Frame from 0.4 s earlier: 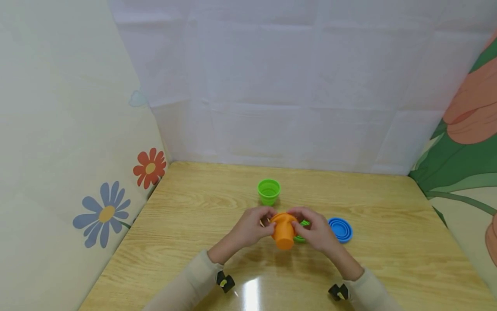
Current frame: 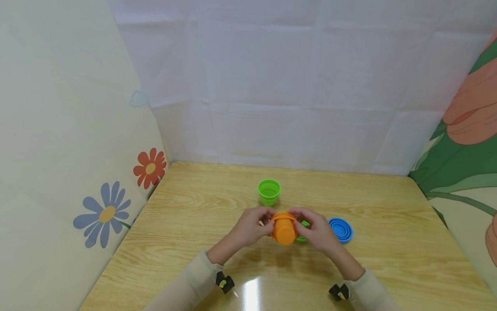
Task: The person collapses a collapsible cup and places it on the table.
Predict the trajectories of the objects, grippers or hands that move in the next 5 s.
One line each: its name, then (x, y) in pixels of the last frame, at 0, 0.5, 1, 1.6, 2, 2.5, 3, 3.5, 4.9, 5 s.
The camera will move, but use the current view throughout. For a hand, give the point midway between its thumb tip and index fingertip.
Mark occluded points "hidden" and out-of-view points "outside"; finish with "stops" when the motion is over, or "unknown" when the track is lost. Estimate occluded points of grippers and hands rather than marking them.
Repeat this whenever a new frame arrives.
left hand: (260, 219) (262, 215) (264, 219) (265, 230) (263, 232) (265, 228) (268, 224) (269, 219) stops
right hand: (272, 215) (276, 213) (274, 216) (271, 226) (270, 230) (271, 226) (272, 220) (271, 219) (273, 215) (274, 215)

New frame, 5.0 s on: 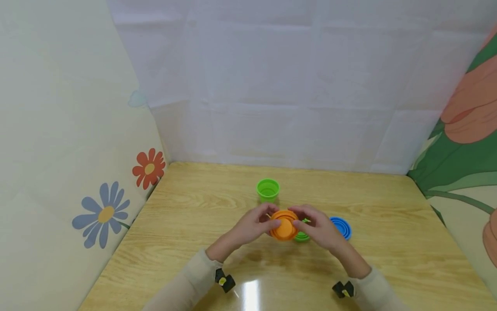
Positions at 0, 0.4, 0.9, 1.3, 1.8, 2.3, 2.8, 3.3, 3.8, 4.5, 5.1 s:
orange collapsible cup: (284, 225) (283, 229) (282, 223) (283, 227) (283, 225) (282, 225) (284, 230) (284, 230) (283, 225) (283, 226) (273, 220)
left hand: (266, 216) (265, 220) (262, 215) (264, 216) (262, 216) (263, 216) (263, 221) (262, 222) (261, 216) (260, 217) (251, 214)

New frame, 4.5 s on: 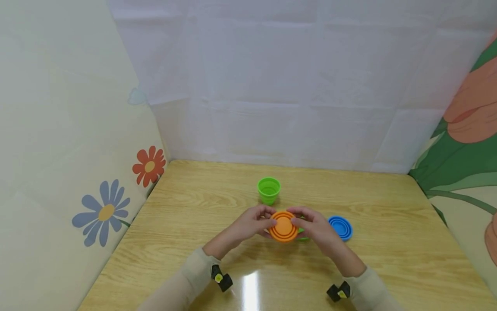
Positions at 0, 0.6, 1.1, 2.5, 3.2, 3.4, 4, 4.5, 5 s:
orange collapsible cup: (283, 225) (275, 220) (276, 218) (268, 218) (260, 221) (260, 223) (259, 227) stops
left hand: (261, 216) (252, 213) (252, 219) (241, 209) (236, 213) (235, 213) (229, 202) (227, 191) (246, 186)
right hand: (272, 214) (272, 212) (269, 210) (258, 210) (251, 213) (251, 212) (255, 208) (264, 197) (261, 186)

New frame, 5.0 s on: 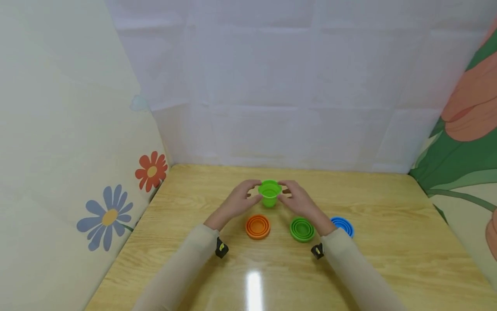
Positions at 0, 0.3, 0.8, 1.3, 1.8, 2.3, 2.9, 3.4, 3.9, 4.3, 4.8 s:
light green collapsible cup: (269, 194) (270, 194) (269, 193) (271, 195) (273, 209) (280, 222) (277, 223) (281, 223) stops
left hand: (246, 188) (251, 191) (253, 191) (253, 186) (255, 199) (258, 211) (255, 216) (259, 215) (262, 219) (262, 215) (262, 215)
right hand: (261, 188) (258, 191) (259, 191) (261, 185) (262, 201) (269, 212) (268, 215) (272, 218) (274, 218) stops

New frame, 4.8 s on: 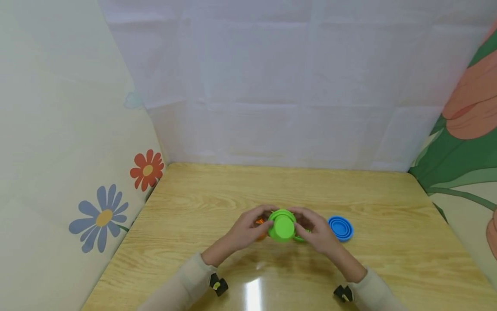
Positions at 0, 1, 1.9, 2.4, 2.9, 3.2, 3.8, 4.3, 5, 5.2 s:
light green collapsible cup: (283, 225) (285, 235) stops

